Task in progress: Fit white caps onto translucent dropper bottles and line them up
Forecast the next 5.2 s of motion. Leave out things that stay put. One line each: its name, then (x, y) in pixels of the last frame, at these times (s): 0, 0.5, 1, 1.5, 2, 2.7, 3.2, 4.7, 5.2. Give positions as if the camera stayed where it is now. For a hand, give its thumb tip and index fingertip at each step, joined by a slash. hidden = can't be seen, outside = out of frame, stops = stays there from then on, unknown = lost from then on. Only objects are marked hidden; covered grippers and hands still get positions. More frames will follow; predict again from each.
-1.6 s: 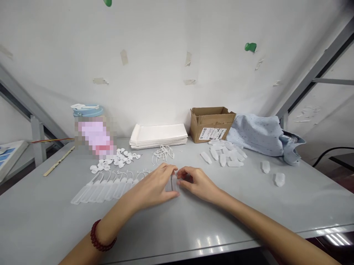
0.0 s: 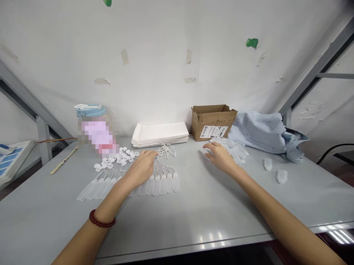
translucent dropper bottle: (206, 152) (203, 155) (198, 155) (185, 159) (181, 165) (181, 167) (182, 167) (185, 180) (183, 183)
white cap with thin tether: hidden hidden (163, 150) (178, 161) (176, 159) (176, 161) (179, 163) (185, 171) hidden
left hand: (152, 160)/(160, 156) (157, 162)/(163, 160) (158, 155)/(165, 153) (178, 167)/(177, 161) (175, 158)/(174, 158) (176, 160)/(178, 162) (182, 167)/(181, 166) (187, 187)/(188, 174) (184, 191)/(186, 181)
right hand: (207, 153)/(203, 149) (206, 157)/(200, 152) (198, 152)/(197, 147) (193, 158)/(191, 156) (188, 169)/(187, 166) (184, 170)/(186, 167) (183, 173)/(177, 160) (186, 172)/(185, 171) (187, 180)/(185, 177)

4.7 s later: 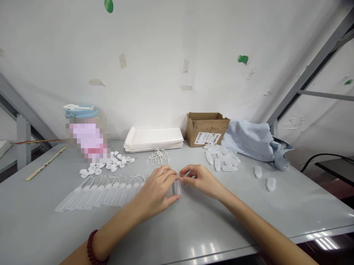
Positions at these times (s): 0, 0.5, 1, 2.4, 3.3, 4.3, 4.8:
translucent dropper bottle: hidden hidden hidden hidden hidden (203, 155) (187, 163)
white cap with thin tether: hidden hidden hidden hidden hidden (144, 159) (162, 163)
left hand: (179, 196)/(181, 182) (176, 199)/(179, 188) (175, 199)/(178, 189) (152, 164)/(150, 170) (153, 164)/(154, 157) (144, 159)/(145, 158) (164, 163)/(164, 165)
right hand: (179, 179)/(179, 178) (180, 188)/(177, 184) (180, 189)/(177, 184) (211, 157)/(209, 153) (212, 161)/(205, 157) (206, 159)/(201, 149) (186, 164)/(187, 161)

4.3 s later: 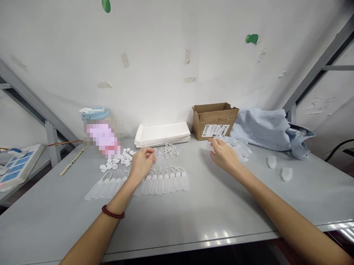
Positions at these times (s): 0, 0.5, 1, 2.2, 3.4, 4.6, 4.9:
translucent dropper bottle: (211, 148) (195, 156) (184, 168) (187, 174) (193, 178) (191, 182) (191, 181)
white cap with thin tether: (154, 154) (170, 156) (177, 163) (184, 166) (192, 169) hidden hidden
left hand: (154, 154)/(155, 153) (172, 156)/(173, 159) (179, 160)/(179, 171) (182, 164)/(184, 165) (193, 186)/(196, 173) (189, 189)/(193, 179) (190, 189)/(192, 179)
right hand: (214, 151)/(209, 142) (194, 157)/(194, 153) (187, 171)/(191, 167) (187, 168)/(180, 161) (193, 174)/(191, 178) (196, 185)/(193, 180) (196, 184)/(193, 180)

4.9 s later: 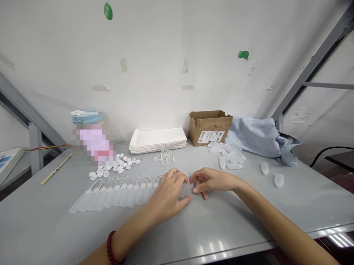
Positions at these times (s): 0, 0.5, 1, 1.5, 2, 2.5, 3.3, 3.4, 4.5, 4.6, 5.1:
translucent dropper bottle: (222, 163) (222, 163) (223, 164) (223, 164) (210, 162) (201, 166) (188, 172) (188, 171) (194, 168) (194, 171) (193, 176)
white cap with thin tether: hidden hidden hidden hidden (169, 158) (179, 169) (184, 171) (184, 171) (191, 162) (191, 163) (189, 165)
left hand: (186, 198)/(189, 187) (187, 198)/(189, 187) (185, 181)/(185, 181) (173, 158)/(174, 162) (169, 158)/(171, 159) (178, 170)/(181, 171) (184, 173)/(185, 171) (184, 173)/(185, 172) (186, 175)/(186, 167) (187, 175)/(187, 167) (194, 183)/(194, 165)
right hand: (193, 192)/(190, 187) (192, 191)/(191, 188) (200, 166)/(202, 170) (220, 157)/(222, 158) (214, 160)/(208, 161) (201, 168)/(197, 166) (188, 175)/(186, 168) (188, 175)/(185, 168) (192, 168)/(192, 166) (193, 167)/(192, 165) (193, 165)/(191, 166)

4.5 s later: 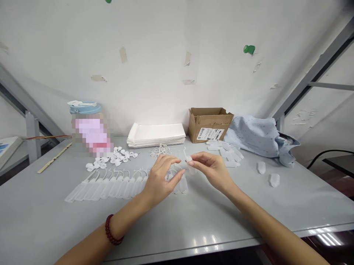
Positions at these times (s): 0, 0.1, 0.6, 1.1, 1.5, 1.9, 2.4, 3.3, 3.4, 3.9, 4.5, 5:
translucent dropper bottle: (191, 164) (190, 167) (190, 171) (190, 168) (193, 169) (193, 173) (193, 183) stops
white cap with thin tether: (188, 158) (188, 159) (186, 161) (186, 161) (187, 160) (188, 163) (191, 175) stops
left hand: (182, 170)/(183, 163) (183, 171)/(184, 162) (190, 179)/(190, 160) (187, 176)/(191, 161) (189, 177)/(188, 160) (189, 180)/(191, 164) (193, 193)/(194, 178) (192, 192)/(191, 176) (191, 191)/(190, 175) (163, 160)/(166, 158) (150, 158)/(158, 154) (147, 161)/(155, 158)
right hand: (189, 163)/(189, 162) (189, 163)/(188, 161) (190, 160)/(188, 162) (187, 166)/(181, 162) (189, 163)/(183, 164) (188, 166)/(184, 168) (192, 179)/(199, 186) (192, 180)/(197, 185) (192, 180)/(197, 185) (211, 171)/(216, 174) (237, 169)/(231, 165) (237, 165)/(234, 160)

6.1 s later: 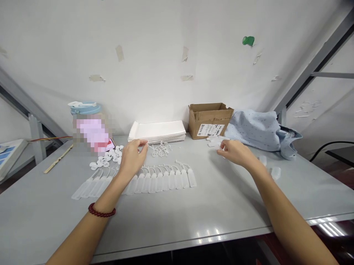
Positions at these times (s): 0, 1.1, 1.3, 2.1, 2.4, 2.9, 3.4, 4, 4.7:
translucent dropper bottle: (221, 149) (200, 150) (191, 157) (183, 166) (183, 167) (184, 163) (183, 165) (189, 171) (190, 166)
white cap with thin tether: (147, 144) (170, 152) (177, 157) (178, 161) (178, 162) (179, 159) (179, 160) (183, 163) (189, 158)
left hand: (147, 144)/(148, 143) (170, 151)/(172, 152) (177, 156)/(179, 157) (179, 157)/(180, 166) (179, 158)/(180, 168) (181, 160)/(184, 160) (184, 159)/(185, 162) (186, 163)/(190, 169) (189, 176)/(189, 158)
right hand: (220, 151)/(222, 151) (199, 151)/(201, 148) (193, 160)/(195, 155) (185, 173)/(183, 160) (185, 173)/(180, 161) (186, 169)/(183, 159) (185, 171)/(181, 161) (188, 167)/(183, 157) (183, 171)/(188, 154)

